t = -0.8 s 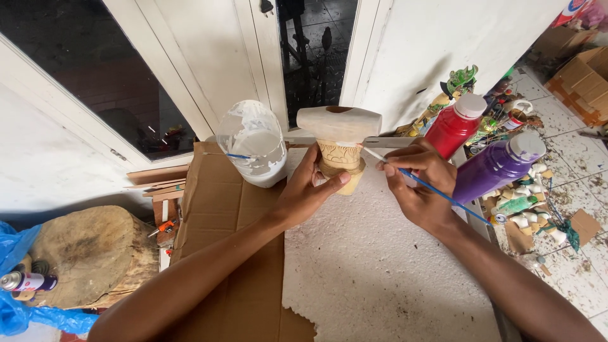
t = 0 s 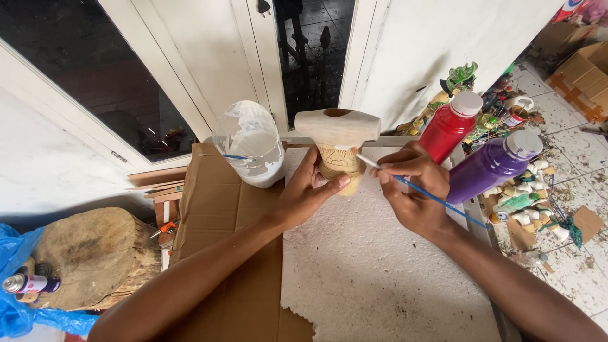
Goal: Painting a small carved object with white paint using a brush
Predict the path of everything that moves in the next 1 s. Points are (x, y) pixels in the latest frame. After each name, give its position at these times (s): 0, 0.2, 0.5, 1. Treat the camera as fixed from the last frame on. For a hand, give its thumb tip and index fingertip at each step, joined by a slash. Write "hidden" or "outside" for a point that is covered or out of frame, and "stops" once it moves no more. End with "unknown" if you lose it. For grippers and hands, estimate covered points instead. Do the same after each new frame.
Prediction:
blue-handled paintbrush: (421, 191) (432, 183) (416, 191) (423, 181)
right hand: (380, 169)/(385, 171) (394, 158)/(399, 160) (375, 169)/(378, 173) (384, 157)/(386, 159)

